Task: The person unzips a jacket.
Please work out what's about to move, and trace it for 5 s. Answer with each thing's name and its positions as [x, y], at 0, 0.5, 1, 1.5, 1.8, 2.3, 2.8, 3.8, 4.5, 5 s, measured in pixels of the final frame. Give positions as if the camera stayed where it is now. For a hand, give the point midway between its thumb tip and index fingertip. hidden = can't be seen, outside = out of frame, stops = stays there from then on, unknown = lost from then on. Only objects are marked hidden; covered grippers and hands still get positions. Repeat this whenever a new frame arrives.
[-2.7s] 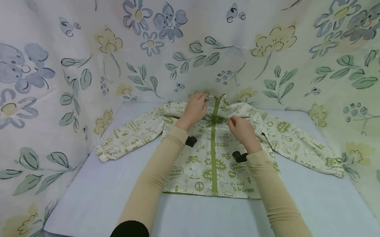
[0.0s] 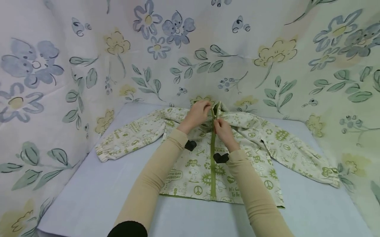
left hand: [211, 107] [209, 104] [207, 100] [203, 97] [202, 95] [199, 94] [198, 93] [192, 89] [184, 82] [181, 81]
right hand: [214, 123] [213, 125] [213, 126] [213, 127] [213, 128] [213, 128] [213, 129] [213, 131] [217, 137] [217, 138]

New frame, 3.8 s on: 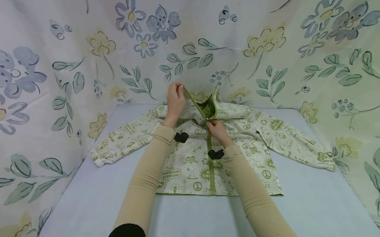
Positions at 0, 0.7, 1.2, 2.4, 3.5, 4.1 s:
left hand: [182, 85] [173, 79] [170, 78] [206, 120] [202, 114] [201, 112]
right hand: [207, 126] [211, 133] [211, 134] [212, 126] [210, 134] [211, 139]

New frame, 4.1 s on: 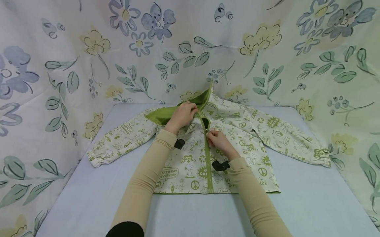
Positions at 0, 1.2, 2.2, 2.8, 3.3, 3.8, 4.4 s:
right hand: [208, 137] [208, 141] [209, 147] [209, 150] [209, 152] [209, 154] [208, 158]

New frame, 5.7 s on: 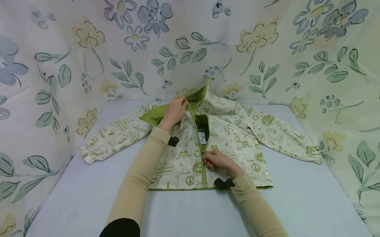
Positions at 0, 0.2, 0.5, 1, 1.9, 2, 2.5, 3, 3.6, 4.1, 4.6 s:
left hand: [188, 103] [187, 103] [186, 102] [185, 101] [200, 126] [203, 135] [205, 143] [202, 145] [198, 146] [197, 143] [196, 141]

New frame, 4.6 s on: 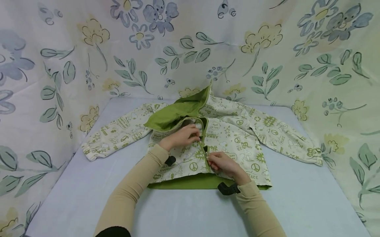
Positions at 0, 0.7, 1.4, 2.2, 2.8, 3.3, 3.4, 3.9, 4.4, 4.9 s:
left hand: [199, 140] [197, 138] [195, 135] [194, 133] [189, 128] [190, 129] [190, 129] [189, 130] [190, 133] [195, 139]
right hand: [209, 162] [209, 162] [210, 163] [211, 167] [211, 169] [213, 170] [212, 170] [213, 172] [214, 178] [214, 179]

